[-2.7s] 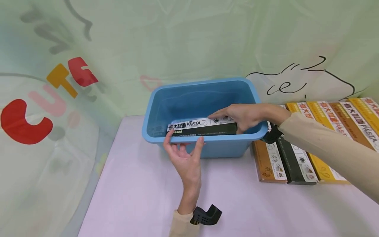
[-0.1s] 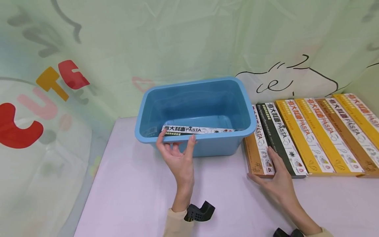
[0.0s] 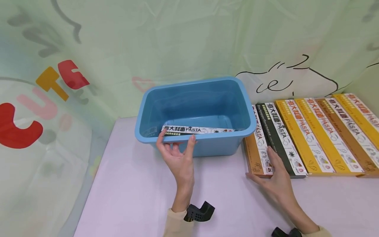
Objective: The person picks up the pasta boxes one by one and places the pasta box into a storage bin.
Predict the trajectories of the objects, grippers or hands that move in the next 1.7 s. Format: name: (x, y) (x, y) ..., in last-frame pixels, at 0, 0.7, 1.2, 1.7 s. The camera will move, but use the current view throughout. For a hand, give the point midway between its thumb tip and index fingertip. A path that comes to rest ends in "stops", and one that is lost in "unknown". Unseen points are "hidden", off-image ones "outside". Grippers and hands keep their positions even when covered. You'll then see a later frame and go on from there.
brown pasta box: (256, 140) (255, 139) (256, 140) (274, 133)
right hand: (267, 160) (264, 158) (267, 156) (290, 156)

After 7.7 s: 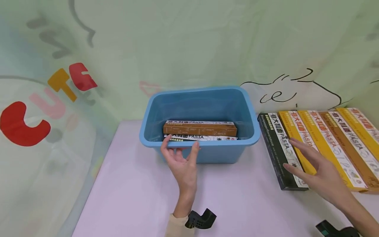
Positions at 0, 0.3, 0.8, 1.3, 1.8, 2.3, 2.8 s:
right hand: (294, 151) (297, 163) (301, 166) (298, 168) (291, 167) (293, 168) (298, 169)

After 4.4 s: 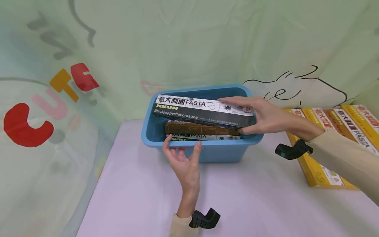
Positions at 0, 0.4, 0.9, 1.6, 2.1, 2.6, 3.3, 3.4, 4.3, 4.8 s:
black pasta box: (205, 111) (204, 123) (203, 129) (202, 130) (202, 130) (204, 136) stops
right hand: (238, 116) (233, 122) (228, 127) (227, 129) (228, 130) (232, 123) (304, 138) (310, 145) (331, 170) (339, 166)

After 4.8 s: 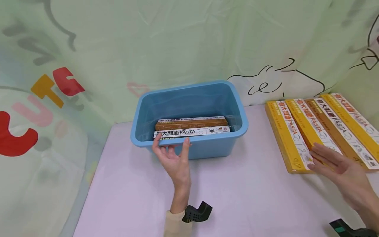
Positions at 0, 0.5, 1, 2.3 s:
yellow pasta box: (291, 136) (290, 135) (286, 132) (282, 113)
right hand: (320, 152) (309, 156) (301, 150) (317, 142)

